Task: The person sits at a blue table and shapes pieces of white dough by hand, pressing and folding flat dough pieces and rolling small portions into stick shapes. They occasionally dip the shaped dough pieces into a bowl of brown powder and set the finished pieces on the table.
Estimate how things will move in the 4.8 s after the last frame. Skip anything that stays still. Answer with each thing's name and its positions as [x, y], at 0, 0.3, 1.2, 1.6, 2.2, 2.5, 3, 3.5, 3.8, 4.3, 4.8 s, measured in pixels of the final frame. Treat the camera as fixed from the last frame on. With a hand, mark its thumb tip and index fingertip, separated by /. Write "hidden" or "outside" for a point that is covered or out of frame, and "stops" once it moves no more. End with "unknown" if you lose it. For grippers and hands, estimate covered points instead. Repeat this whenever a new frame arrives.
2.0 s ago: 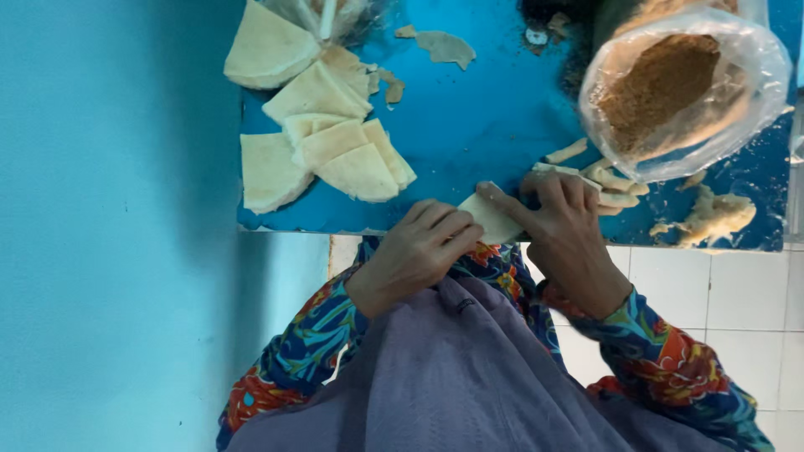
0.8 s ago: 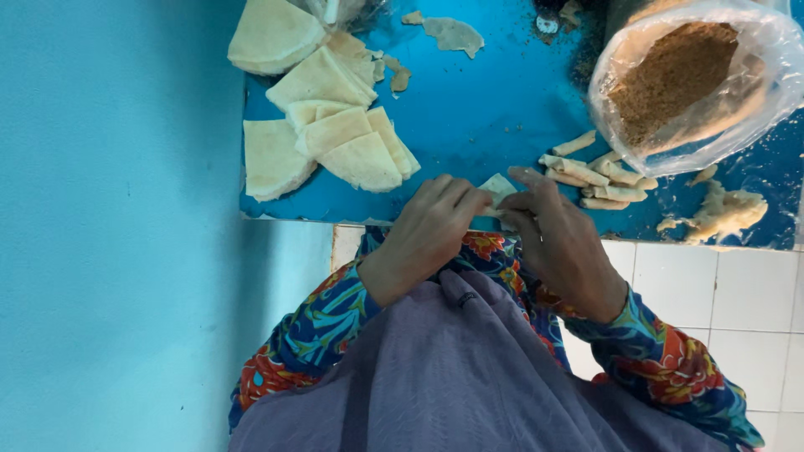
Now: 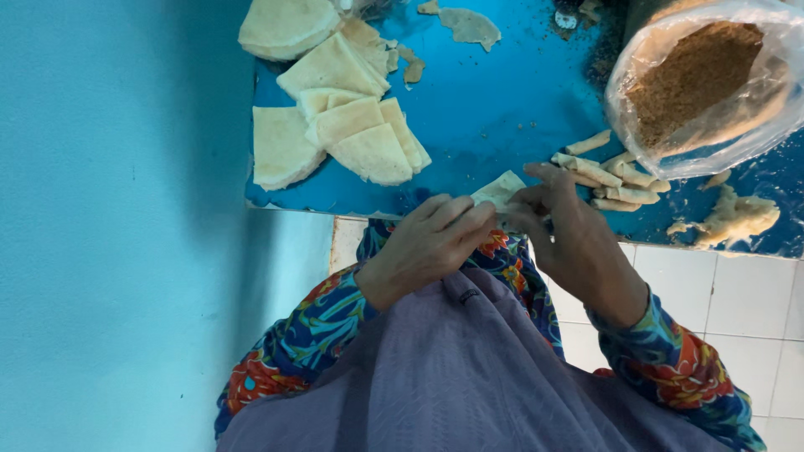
thin dough wrapper: [501, 203] [505, 212] [513, 209] [513, 209] [513, 209] [513, 209] [510, 197] [541, 172] [556, 179] [543, 199] [541, 196]
thin dough wrapper: [500, 193] [520, 165] [486, 169] [493, 66] [497, 123] [499, 146] [473, 130] [479, 136] [499, 129] stops
left hand: [479, 236]/[491, 217] [475, 248]/[485, 231] [463, 177]/[470, 164] [469, 71]/[496, 82] [491, 17]/[533, 1] [482, 166]/[491, 168] [457, 151]/[471, 134] [469, 167]/[485, 157] [513, 206]/[518, 164] [513, 225]/[516, 188] [499, 228]/[519, 208]
right hand: [519, 212]/[533, 174] [541, 179]/[567, 135] [730, 277]/[701, 235] [701, 292]/[680, 244] [729, 297]/[703, 269] [656, 246]/[623, 221] [550, 195]/[515, 157] [592, 181]/[552, 143] [594, 196]/[557, 158] [582, 204]/[566, 155] [586, 197]/[543, 151]

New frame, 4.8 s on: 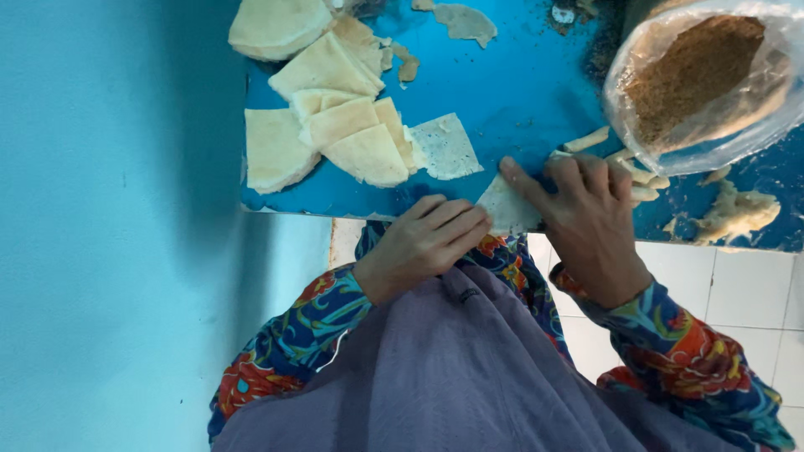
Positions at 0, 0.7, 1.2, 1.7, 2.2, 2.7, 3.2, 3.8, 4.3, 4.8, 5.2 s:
thin dough wrapper: [507, 207] [521, 216] [525, 209] [524, 207] [505, 195] [524, 204] [528, 198] [526, 198] [520, 193] [525, 192] [530, 184]
left hand: [466, 239]/[485, 220] [481, 242]/[499, 230] [485, 234]/[503, 219] [487, 232]/[501, 221] [476, 230]/[490, 219] [490, 230]/[501, 216] [494, 234]/[509, 212] [498, 233]/[512, 213] [507, 232]/[516, 213] [515, 217]/[523, 203] [520, 209]/[523, 199]
right hand: [552, 208]/[506, 163] [712, 97]/[732, 69] [674, 93]/[706, 60] [708, 82]/[764, 35] [515, 217]/[510, 191] [565, 213]/[576, 168] [561, 208]/[568, 156] [543, 218]/[579, 159] [544, 229]/[548, 174] [545, 207]/[538, 137] [549, 215]/[545, 165]

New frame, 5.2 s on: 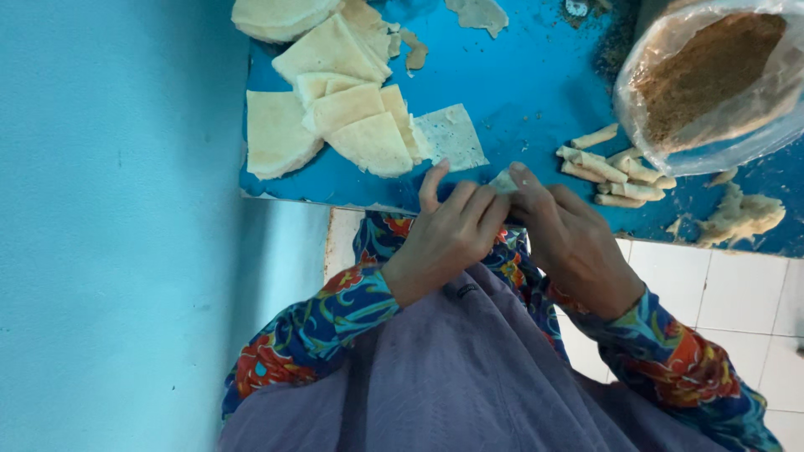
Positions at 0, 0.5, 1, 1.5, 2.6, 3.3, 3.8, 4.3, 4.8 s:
thin dough wrapper: [505, 186] [513, 182] [516, 189] [515, 199] [568, 192] [589, 194] stops
thin dough wrapper: [450, 137] [450, 137] [450, 137] [450, 137] [496, 160] [522, 193] [510, 191] [510, 192] [490, 179]
left hand: [495, 209]/[498, 199] [500, 197]/[503, 188] [500, 201]/[499, 194] [495, 207]/[491, 211] [489, 187]/[495, 179] [490, 231]/[495, 205] [476, 203]/[469, 197] [476, 198]/[464, 196] [469, 200]/[456, 199]
right hand: [523, 215]/[517, 169] [530, 208]/[531, 155] [535, 196]/[533, 145] [529, 213]/[532, 175] [580, 201]/[598, 166] [704, 116]/[731, 95] [664, 94]/[721, 51] [692, 82]/[745, 35] [497, 201]/[491, 184]

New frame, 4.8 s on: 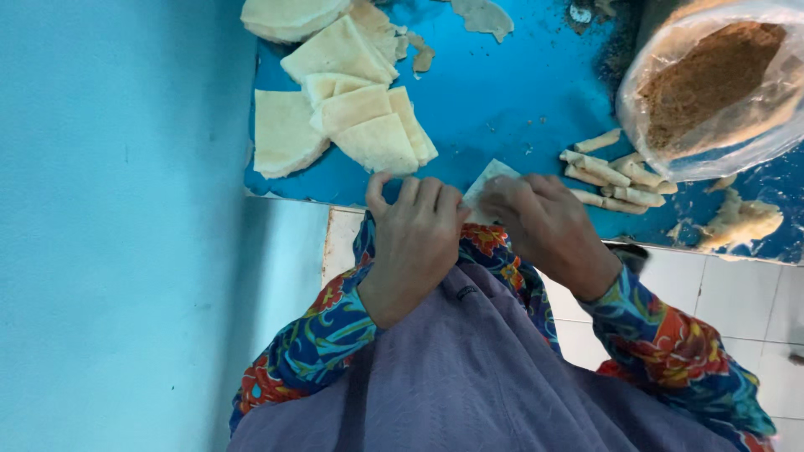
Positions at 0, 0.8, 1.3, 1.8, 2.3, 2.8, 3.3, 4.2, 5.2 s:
thin dough wrapper: [490, 186] [509, 196] [506, 189] [508, 185] [512, 179] [514, 177] [522, 176] [521, 190] [518, 192]
left hand: [468, 207]/[455, 205] [465, 233]/[487, 207] [490, 226]/[500, 210] [497, 214]/[504, 202] [501, 200]/[503, 200] [500, 199]/[501, 195] [503, 191]/[511, 177] [497, 216]/[502, 198] [471, 202]/[439, 139]
right hand: [496, 208]/[490, 191] [545, 204]/[542, 159] [530, 220]/[527, 182] [524, 207]/[521, 147] [530, 199]/[528, 142] [534, 208]/[531, 167] [539, 198]/[535, 145] [540, 208]/[538, 170] [552, 206]/[555, 157]

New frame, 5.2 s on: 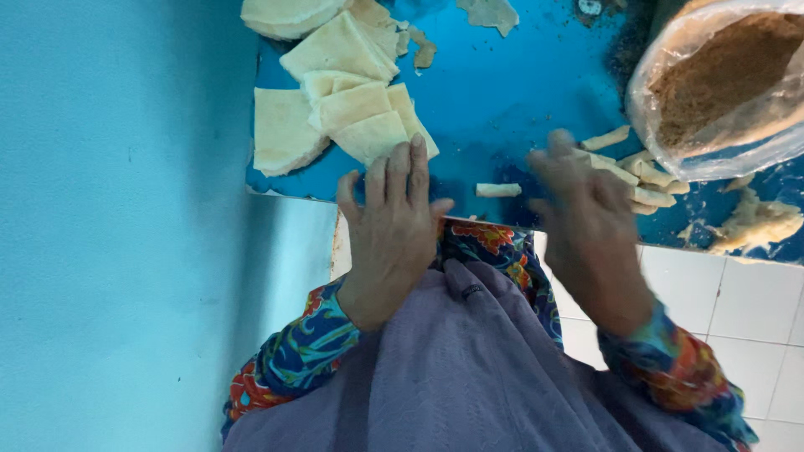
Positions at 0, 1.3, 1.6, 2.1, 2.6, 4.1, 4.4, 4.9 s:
bunch of rolled dough sticks: [643, 180] [649, 196] [677, 194] [764, 229] [674, 212] hidden hidden hidden
left hand: [453, 199]/[418, 137] [620, 193]/[640, 171] [630, 179]/[648, 152] [682, 172]/[675, 146] [663, 188]/[685, 161] [575, 220]/[574, 218] [586, 201]/[580, 200] [530, 229]/[521, 214]
right hand: [532, 204]/[532, 156] [663, 211]/[680, 154] [679, 207]/[715, 152] [796, 230]/[786, 174] [670, 220]/[711, 185] [585, 220]/[583, 223] [564, 205]/[570, 184] [594, 229]/[590, 226]

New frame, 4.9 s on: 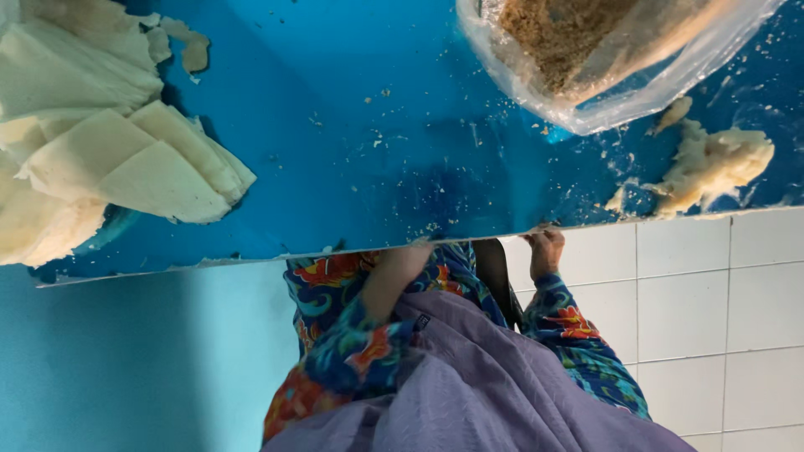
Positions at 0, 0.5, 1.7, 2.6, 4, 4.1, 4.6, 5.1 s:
small stack of dough wrappers: [88, 151] [88, 151] [88, 151] [191, 75] [455, 145] [472, 56] [350, 144] [354, 152]
left hand: [445, 225]/[435, 206] [267, 319]/[291, 270] [57, 202]/outside outside [67, 359]/[71, 334] [81, 361]/[94, 332] [161, 242]/[222, 186] [223, 328]/[207, 196]
right hand: [533, 203]/[528, 199] [497, 232]/[499, 219] [496, 248]/[493, 240] [35, 195]/outside [418, 216]/[420, 197] [398, 209]/[393, 192] [199, 273]/[151, 175] [283, 265]/[259, 178]

